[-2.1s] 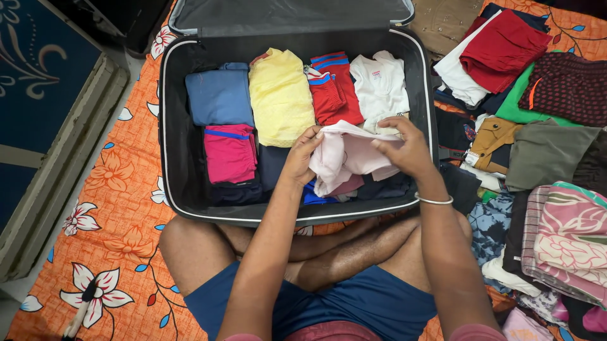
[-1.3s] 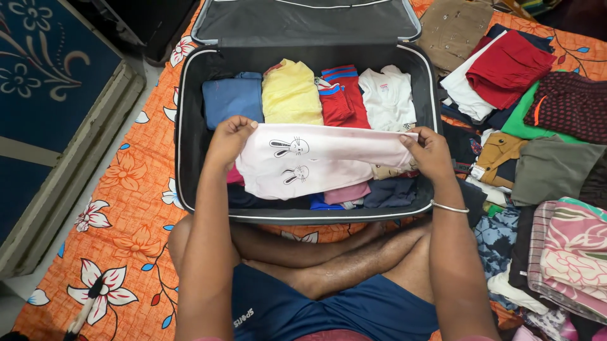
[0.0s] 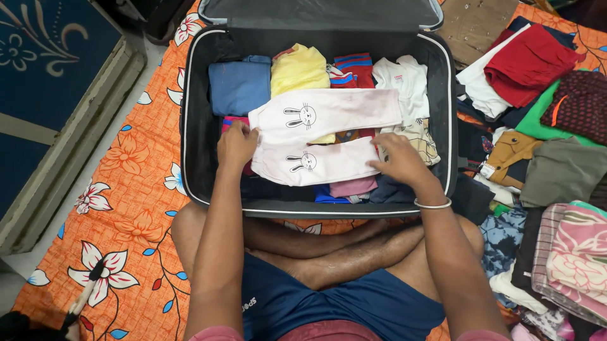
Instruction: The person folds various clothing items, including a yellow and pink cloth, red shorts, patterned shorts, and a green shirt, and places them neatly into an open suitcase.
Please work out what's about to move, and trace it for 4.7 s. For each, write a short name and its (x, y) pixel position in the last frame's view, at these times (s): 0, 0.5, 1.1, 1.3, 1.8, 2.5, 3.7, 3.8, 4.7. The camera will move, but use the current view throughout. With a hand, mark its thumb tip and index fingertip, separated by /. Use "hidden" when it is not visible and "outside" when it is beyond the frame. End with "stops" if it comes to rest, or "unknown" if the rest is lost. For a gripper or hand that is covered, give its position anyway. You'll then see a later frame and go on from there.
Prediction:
pale pink bunny-print pants: (322, 134) (320, 135) (323, 128) (324, 126) (325, 124) (326, 122) (321, 115) (321, 116) (316, 116)
left hand: (258, 130)/(246, 132) (266, 143)/(245, 133) (297, 160)/(287, 148) (308, 183)/(295, 158) (294, 169)/(291, 157) (269, 132)/(263, 124) (263, 132)/(255, 118) (261, 131)/(254, 121) (254, 111)/(255, 110)
right hand: (370, 163)/(374, 143) (371, 169)/(368, 158) (386, 140)/(385, 135) (387, 139)/(387, 134) (388, 138)/(389, 135) (392, 138)/(394, 130) (387, 97)/(396, 95) (388, 102)/(396, 101) (385, 107)/(394, 101)

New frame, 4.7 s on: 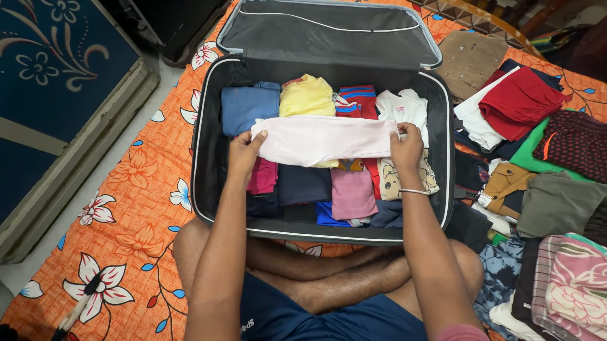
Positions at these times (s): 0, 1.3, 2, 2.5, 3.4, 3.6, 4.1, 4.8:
pale pink bunny-print pants: (324, 139) (326, 137) (326, 137) (325, 138) (350, 167) (354, 187) stops
left hand: (265, 132)/(266, 132) (263, 129)/(263, 128) (272, 136)/(267, 130) (269, 136)/(269, 129) (286, 159)/(288, 147) (292, 182)/(294, 173) (296, 185)/(296, 174) (296, 176)/(292, 171)
right hand: (391, 133)/(400, 127) (397, 130)/(407, 122) (389, 132)/(403, 120) (391, 129)/(404, 117) (431, 152)/(434, 137) (422, 171)/(422, 154) (418, 169)/(417, 159) (418, 168)/(423, 157)

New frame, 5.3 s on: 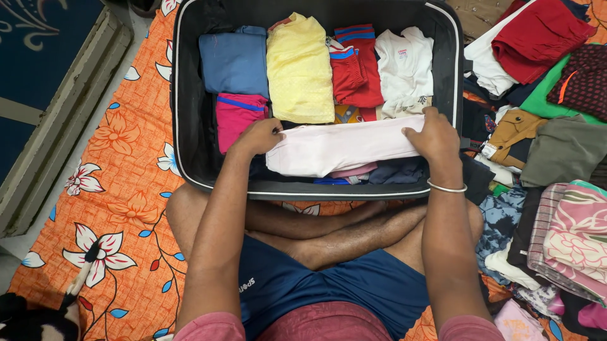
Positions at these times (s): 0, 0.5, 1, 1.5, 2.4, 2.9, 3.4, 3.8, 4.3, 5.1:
pale pink bunny-print pants: (341, 148) (341, 147) (338, 148) (309, 152) (319, 150) (322, 149) (305, 152) (296, 150) (302, 153) (337, 142)
left hand: (283, 137)/(279, 132) (282, 137)/(278, 131) (282, 138)/(279, 132) (282, 137)/(279, 132) (283, 137)/(280, 131) (287, 141)/(281, 129) (287, 140)/(285, 129) (297, 129)/(289, 128) (289, 149)/(291, 131) (318, 122)/(320, 116)
right hand: (405, 132)/(427, 111) (406, 126)/(419, 112) (398, 130)/(405, 109) (335, 149)/(337, 130) (362, 149)/(374, 134) (368, 151)/(373, 125) (329, 155)/(331, 130) (297, 173)/(288, 161) (337, 161)/(331, 151) (341, 157)/(350, 123)

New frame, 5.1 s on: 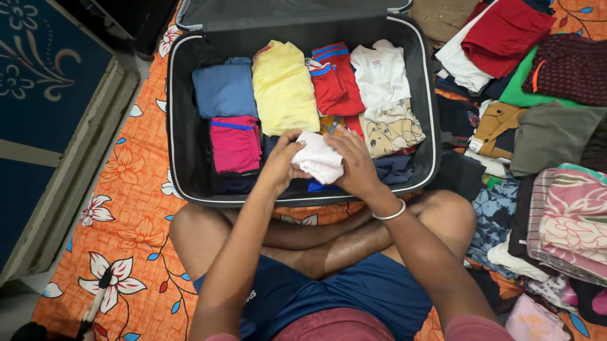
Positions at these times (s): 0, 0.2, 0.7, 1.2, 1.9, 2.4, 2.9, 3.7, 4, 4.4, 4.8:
pale pink bunny-print pants: (318, 157) (343, 136) (381, 127) (385, 130) (391, 125) stops
open suitcase: (303, 111) (303, 111) (303, 111) (303, 111) (303, 111) (298, 126) (304, 122) (306, 118) (305, 112) (304, 119) (299, 125)
left hand: (300, 141)/(303, 135) (293, 145)/(296, 142) (303, 158)/(294, 146) (308, 163)/(299, 148) (310, 170)/(305, 160) (320, 193)/(314, 192) (336, 226)/(335, 217) (324, 268)/(302, 239) (329, 277)/(311, 251) (341, 265)/(327, 249) (322, 227)/(307, 212)
right hand: (324, 171)/(328, 138) (349, 145)/(354, 124) (390, 114)/(402, 87) (362, 127)/(387, 95) (351, 160)/(369, 127) (351, 200)/(344, 187) (346, 196)/(349, 190) (342, 196)/(358, 187) (345, 193)/(359, 186) (346, 201)/(360, 195) (348, 201)/(355, 194)

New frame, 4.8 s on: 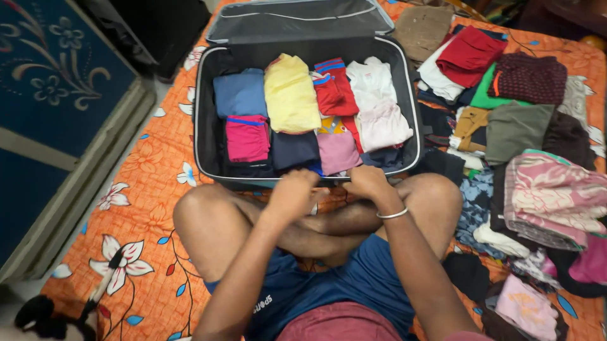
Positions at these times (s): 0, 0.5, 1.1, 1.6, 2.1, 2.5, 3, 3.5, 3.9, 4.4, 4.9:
olive green shirt: (517, 132) (517, 132) (517, 132) (512, 131) (466, 125) (398, 128) (345, 146) (348, 150) (346, 150) (317, 131) (337, 132)
left hand: (326, 191)/(313, 181) (310, 177)/(302, 173) (305, 177)/(302, 173) (307, 177)/(308, 167) (310, 177)/(311, 165) (331, 173)/(319, 143) (334, 147)/(333, 138) (324, 134)/(322, 129) (310, 129)/(310, 127) (245, 90)/(238, 85) (244, 108)/(239, 95)
right hand: (348, 184)/(354, 180) (341, 178)/(337, 168) (340, 176)/(337, 161) (465, 142)/(479, 142) (488, 124)/(487, 133) (422, 112)/(413, 109) (367, 143)/(363, 134) (383, 146)/(376, 141) (382, 134)/(378, 131) (390, 143)/(379, 129) (419, 114)/(421, 111)

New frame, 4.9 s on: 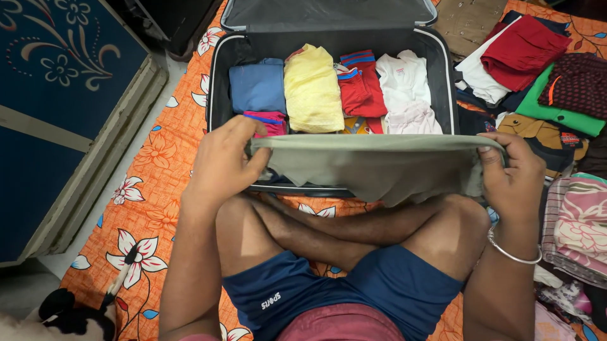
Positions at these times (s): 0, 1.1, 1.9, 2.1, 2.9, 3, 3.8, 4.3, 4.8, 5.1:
olive green shirt: (375, 166) (339, 167) (339, 167) (339, 167) (359, 166) (361, 168) (386, 177) (378, 122) (363, 136) (350, 91)
left hand: (266, 149)/(260, 134) (304, 174)/(306, 167) (309, 181)/(308, 172) (309, 182)/(309, 172) (315, 180)/(314, 156) (317, 180)/(316, 159) (283, 129)/(286, 122) (204, 83)/(217, 50) (219, 110)/(235, 91) (236, 38)/(242, 7)
right hand: (480, 146)/(483, 142) (401, 179)/(404, 173) (395, 183)/(398, 176) (399, 181)/(400, 177) (438, 151)/(438, 150) (437, 150)/(437, 149) (482, 135)/(494, 137) (582, 81)/(574, 75) (535, 89)/(543, 85) outside

